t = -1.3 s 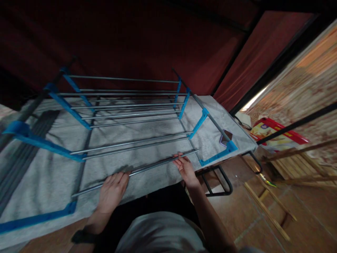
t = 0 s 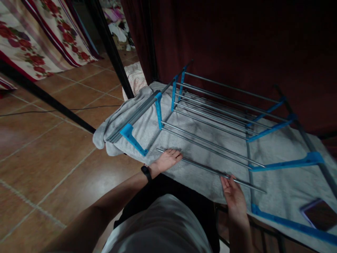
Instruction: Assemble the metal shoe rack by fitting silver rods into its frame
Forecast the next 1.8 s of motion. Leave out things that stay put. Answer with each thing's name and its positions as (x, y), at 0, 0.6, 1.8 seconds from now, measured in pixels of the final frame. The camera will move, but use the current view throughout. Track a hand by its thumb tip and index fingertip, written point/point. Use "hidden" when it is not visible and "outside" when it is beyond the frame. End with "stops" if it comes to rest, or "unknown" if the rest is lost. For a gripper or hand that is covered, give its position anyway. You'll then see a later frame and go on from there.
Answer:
silver metal rod: (206, 168) (207, 167) (179, 144)
left hand: (176, 158)/(180, 157) (177, 157)/(183, 155) (186, 160)/(187, 149)
right hand: (230, 178)/(232, 179) (231, 178)/(232, 177) (231, 166)/(231, 167)

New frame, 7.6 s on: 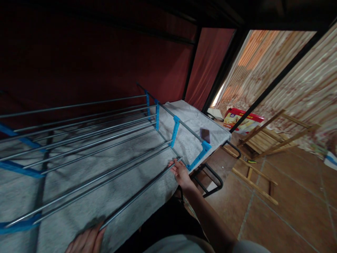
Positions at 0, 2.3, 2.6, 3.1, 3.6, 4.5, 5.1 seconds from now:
silver metal rod: (134, 197) (131, 200) (125, 206) (137, 200) (139, 197) (140, 195) (126, 197)
right hand: (175, 160)/(175, 161) (172, 164)/(173, 164) (174, 166)/(174, 165) (176, 167)/(175, 165) (176, 165)/(176, 163) (177, 166)/(178, 162) (176, 154)/(180, 154)

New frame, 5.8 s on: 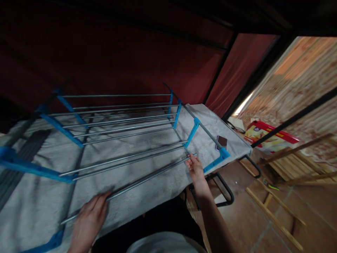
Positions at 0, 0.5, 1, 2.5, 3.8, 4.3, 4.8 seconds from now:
silver metal rod: (140, 182) (155, 178) (155, 182) (145, 181) (135, 120) (167, 138) (157, 158)
left hand: (107, 203)/(111, 193) (116, 201)/(124, 192) (116, 207)/(124, 198) (119, 193)/(128, 184) (127, 183)/(131, 173) (137, 185)/(138, 173) (118, 191)/(121, 182)

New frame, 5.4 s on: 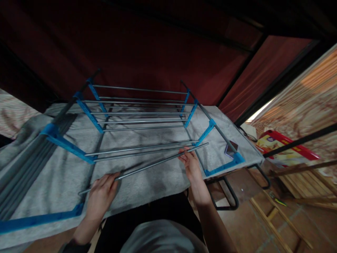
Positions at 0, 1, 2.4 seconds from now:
silver metal rod: (147, 167) (147, 179) (151, 178)
left hand: (118, 181)/(121, 174) (117, 191)/(118, 186) (120, 192)/(121, 186)
right hand: (185, 151)/(187, 149) (192, 167)/(194, 166) (196, 165)/(196, 169)

